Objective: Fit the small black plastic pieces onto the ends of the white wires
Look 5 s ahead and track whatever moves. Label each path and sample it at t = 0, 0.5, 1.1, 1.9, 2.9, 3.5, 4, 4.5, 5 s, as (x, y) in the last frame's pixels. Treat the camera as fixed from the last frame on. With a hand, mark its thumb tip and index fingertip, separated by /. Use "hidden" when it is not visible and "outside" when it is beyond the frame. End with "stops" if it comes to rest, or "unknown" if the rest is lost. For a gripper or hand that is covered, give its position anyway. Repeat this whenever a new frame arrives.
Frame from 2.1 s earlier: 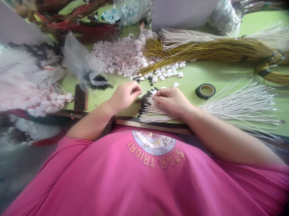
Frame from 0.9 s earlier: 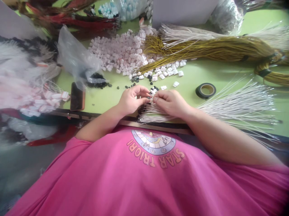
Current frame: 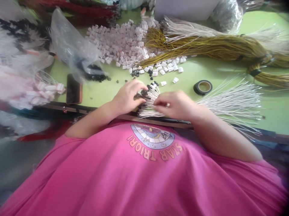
bundle of white wires: (207, 105) (196, 108) (199, 100) (208, 90) (219, 98) (213, 98) (211, 99) (209, 100) (208, 101)
left hand: (144, 100)/(146, 91) (128, 91)/(129, 85) (125, 81)/(124, 82) (125, 80)/(124, 80) (140, 96)/(140, 92) (153, 94)/(150, 91) (154, 96)/(150, 94) (154, 97)/(150, 95) (150, 100)/(151, 98)
right hand: (157, 106)/(156, 107) (155, 116)/(156, 117) (152, 107)/(155, 108) (154, 90)/(159, 96) (152, 93)/(159, 98) (157, 93)/(159, 96) (154, 93)/(158, 97) stops

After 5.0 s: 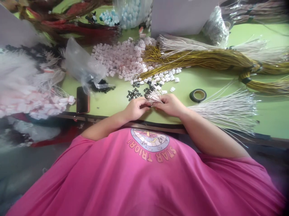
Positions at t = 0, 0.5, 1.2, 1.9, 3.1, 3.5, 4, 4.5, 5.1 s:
left hand: (150, 109)/(150, 107) (128, 92)/(131, 93) (148, 102)/(146, 103) (151, 107)/(149, 103) (152, 108)/(150, 107) (152, 109)/(150, 108) (131, 100)/(131, 99) (136, 101)/(137, 99) (151, 105)/(146, 102)

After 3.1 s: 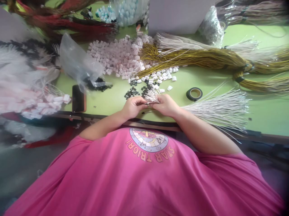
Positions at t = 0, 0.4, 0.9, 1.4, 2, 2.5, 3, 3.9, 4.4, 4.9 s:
left hand: (149, 106)/(148, 105) (149, 108)/(147, 106) (129, 98)/(129, 97) (133, 99)/(135, 98) (148, 103)/(144, 100) (149, 104)/(146, 102) (146, 107)/(147, 106) (142, 104)/(140, 100) (147, 104)/(146, 101) (148, 102)/(147, 100)
right hand: (152, 105)/(155, 106) (151, 106)/(152, 108) (150, 105)/(153, 107) (151, 103)/(155, 105) (151, 102)/(150, 103) (150, 103)/(149, 104) (149, 104)/(151, 106) (151, 103)/(157, 105) (151, 103)/(155, 104) (151, 102)/(154, 104)

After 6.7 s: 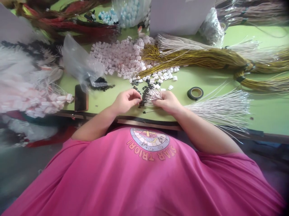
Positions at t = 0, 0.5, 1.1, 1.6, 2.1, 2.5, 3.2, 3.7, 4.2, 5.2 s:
left hand: (139, 100)/(139, 97) (146, 102)/(146, 101) (147, 103)/(146, 100) (148, 104)/(147, 103) (147, 105)/(147, 105) (137, 102)/(140, 100) (133, 92)/(132, 91) (148, 103)/(146, 99) (148, 102)/(147, 99) (133, 91)/(137, 89)
right hand: (153, 102)/(160, 103) (152, 101)/(158, 104) (151, 100)/(158, 104) (149, 102)/(157, 105) (148, 104)/(153, 107) (149, 103)/(150, 105) (152, 102)/(160, 104) (150, 101)/(155, 105) stops

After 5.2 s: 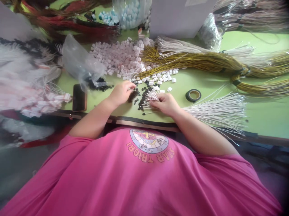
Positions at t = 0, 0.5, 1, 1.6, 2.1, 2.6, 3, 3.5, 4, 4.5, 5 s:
left hand: (132, 92)/(137, 90) (132, 89)/(132, 90) (146, 98)/(147, 99) (147, 102)/(147, 100) (148, 103)/(148, 101) (144, 107)/(145, 106) (147, 105)/(147, 106) (142, 108)/(143, 107) (129, 97)/(130, 97) (125, 99)/(127, 98) (136, 104)/(137, 101)

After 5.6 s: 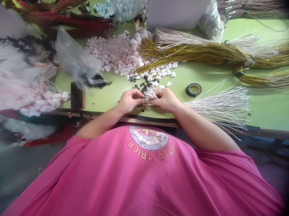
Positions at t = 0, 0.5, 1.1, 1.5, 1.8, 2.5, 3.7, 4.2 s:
left hand: (148, 102)/(142, 98) (147, 101)/(144, 98) (137, 102)/(137, 100) (119, 103)/(119, 101) (126, 101)/(127, 101) (145, 102)/(144, 98) (138, 101)/(139, 98) (131, 92)/(133, 92)

